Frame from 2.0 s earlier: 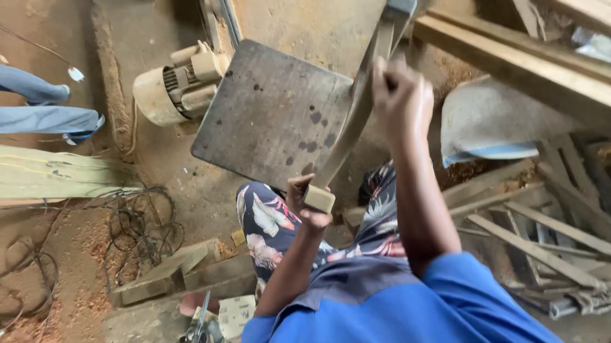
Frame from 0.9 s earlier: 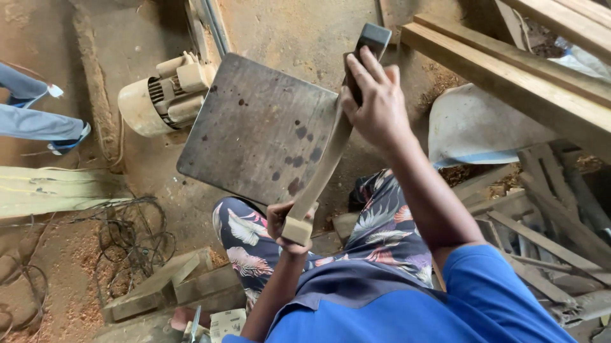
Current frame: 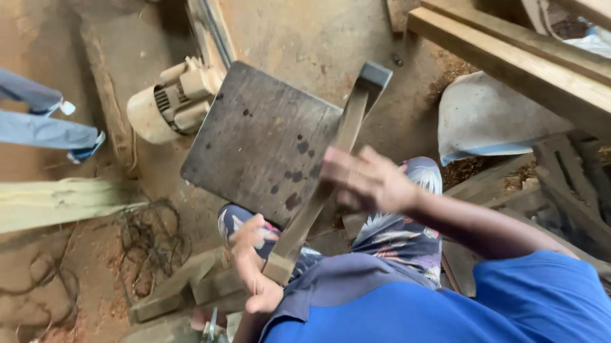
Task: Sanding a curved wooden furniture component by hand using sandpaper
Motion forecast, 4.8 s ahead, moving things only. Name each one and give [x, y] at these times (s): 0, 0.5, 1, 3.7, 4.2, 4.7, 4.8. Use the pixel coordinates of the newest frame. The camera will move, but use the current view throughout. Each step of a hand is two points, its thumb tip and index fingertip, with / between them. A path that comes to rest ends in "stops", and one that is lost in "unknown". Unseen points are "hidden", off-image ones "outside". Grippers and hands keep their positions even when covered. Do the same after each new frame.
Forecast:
brown sandpaper block: [346, 176] [367, 113] [352, 163] [326, 204] [345, 168] [364, 132] [347, 161]
left hand: [256, 290]/[266, 234] [254, 268]/[269, 254] [254, 263]/[272, 250] [241, 267]/[267, 251] [245, 262]/[269, 245] [244, 265]/[268, 246] [245, 267]/[269, 248]
right hand: [362, 152]/[337, 144] [362, 137]/[346, 120] [386, 166]/[346, 143] [334, 206]/[310, 194] [344, 180]/[328, 169] [356, 142]/[345, 129] [343, 166]/[331, 157]

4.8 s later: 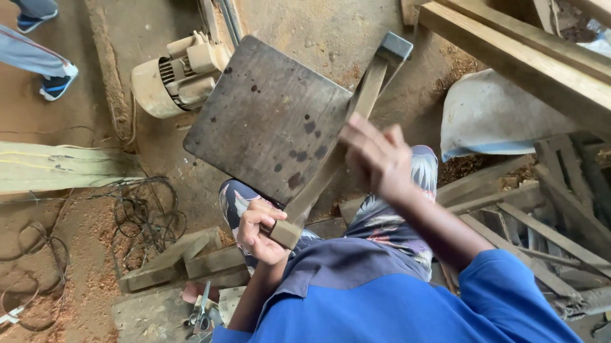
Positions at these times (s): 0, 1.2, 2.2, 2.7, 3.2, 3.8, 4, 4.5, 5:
brown sandpaper block: [357, 141] [393, 96] [373, 135] [394, 96] [392, 66] [356, 158] [362, 175] [372, 130] [353, 173]
left hand: [249, 241]/[273, 225] [257, 231]/[253, 191] [258, 234]/[259, 188] [261, 241]/[257, 202] [308, 230]/[321, 224] [312, 230]/[312, 202] [311, 230]/[325, 215] [314, 239]/[321, 218] [316, 240]/[323, 216]
right hand: [352, 146]/[341, 136] [383, 111]/[369, 99] [392, 138]/[364, 123] [387, 103]/[382, 84] [390, 72]/[392, 51] [358, 165]/[346, 153] [362, 185]/[344, 174] [366, 152]/[356, 136] [356, 182]/[342, 167]

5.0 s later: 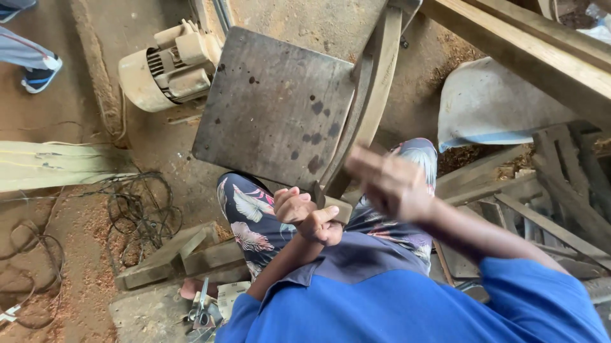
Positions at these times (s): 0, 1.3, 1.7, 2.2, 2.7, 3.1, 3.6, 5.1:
wooden chair with curved backrest: [298, 112] [302, 120] [303, 115] [308, 114] [309, 114] [313, 114] [304, 112] [300, 117]
brown sandpaper block: [365, 166] [369, 155] [354, 171] [380, 114] [395, 127] [394, 116] [384, 90] [386, 88]
left hand: [327, 237]/[332, 211] [320, 240]/[314, 206] [321, 239]/[315, 204] [322, 239]/[318, 202] [325, 240]/[322, 199] [326, 236]/[321, 199] [318, 231]/[318, 198] [336, 220]/[345, 198]
right hand: [368, 175]/[353, 160] [377, 160]/[361, 150] [371, 184]/[348, 178] [387, 134]/[365, 122] [390, 154]/[372, 136] [383, 134]/[375, 113] [378, 99]/[377, 82] [373, 91]/[393, 55]

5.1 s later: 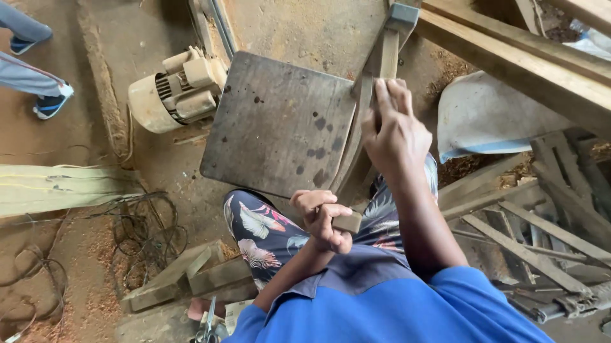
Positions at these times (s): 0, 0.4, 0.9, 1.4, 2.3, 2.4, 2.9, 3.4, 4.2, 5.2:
brown sandpaper block: [384, 100] [387, 109] [384, 123] [380, 142] [385, 110] [377, 165] [366, 174] [386, 144] [378, 149] [362, 168]
left hand: [342, 231]/[349, 209] [341, 230]/[347, 205] [335, 242]/[346, 208] [329, 248]/[332, 209] [325, 238]/[325, 206] [327, 241]/[326, 207] [325, 239]/[324, 199] [316, 210]/[303, 190] [331, 238]/[310, 203] [329, 238]/[315, 202]
right hand: [372, 103]/[390, 69] [371, 121]/[386, 86] [365, 138]/[374, 105] [365, 160]/[372, 121] [379, 120]/[376, 84] [369, 172]/[361, 144] [366, 182]/[352, 171] [377, 167]/[362, 158] [375, 168]/[355, 165] [375, 176]/[354, 166]

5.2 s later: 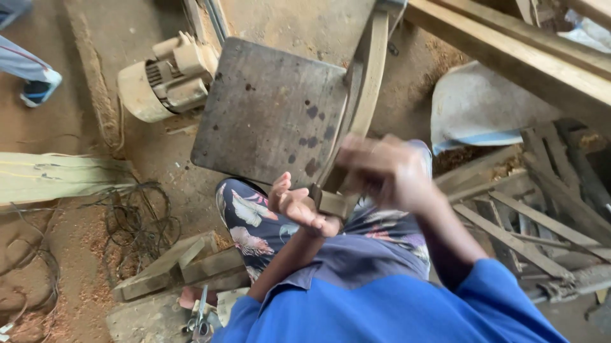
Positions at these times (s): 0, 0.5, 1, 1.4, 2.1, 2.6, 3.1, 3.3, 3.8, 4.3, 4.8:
brown sandpaper block: [355, 158] [364, 142] [354, 173] [377, 114] [365, 146] [363, 165] [358, 170] [378, 140] [330, 175] [347, 124] [336, 160]
left hand: [321, 226]/[308, 192] [323, 230]/[315, 193] [322, 228]/[316, 192] [326, 228]/[314, 191] [327, 230]/[314, 197] [328, 228]/[316, 195] [333, 229]/[311, 195] [331, 227]/[318, 193] [376, 202]/[329, 209] [358, 187]/[326, 219] [353, 184]/[320, 219]
right hand: [368, 166]/[347, 156] [359, 150]/[347, 139] [354, 174]/[339, 170] [366, 121]/[358, 122] [366, 168]/[352, 166] [369, 181]/[352, 177] [357, 173]/[356, 175] [372, 156]/[362, 139] [333, 185]/[337, 165] [339, 154]/[347, 135] [333, 161]/[338, 150]

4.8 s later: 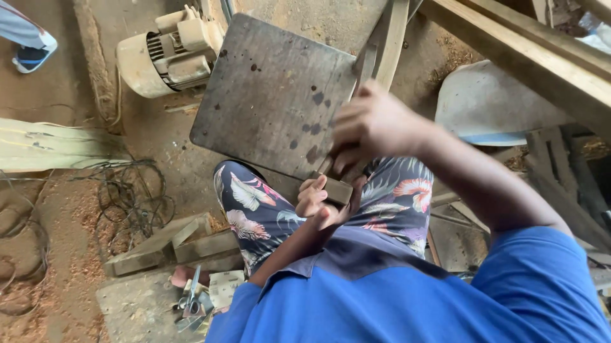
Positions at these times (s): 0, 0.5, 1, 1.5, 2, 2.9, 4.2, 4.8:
wooden chair with curved backrest: [300, 100] [301, 104] [304, 100] [314, 97] [325, 93] [324, 84] [319, 83] [324, 89]
brown sandpaper block: [344, 151] [350, 124] [345, 157] [396, 126] [377, 141] [387, 117] [394, 83] [368, 146]
left hand: [360, 177]/[326, 210] [369, 185]/[324, 208] [365, 194]/[329, 210] [366, 196]/[349, 182] [368, 192]/[359, 183] [364, 192]/[355, 183] [360, 188]/[351, 180] [367, 192]/[357, 179]
right hand: [341, 152]/[346, 141] [341, 149]/[349, 130] [333, 168]/[349, 148] [365, 126]/[381, 130] [386, 118]/[387, 131] [395, 89]/[390, 111] [396, 61]/[398, 76] [365, 120]/[380, 148]

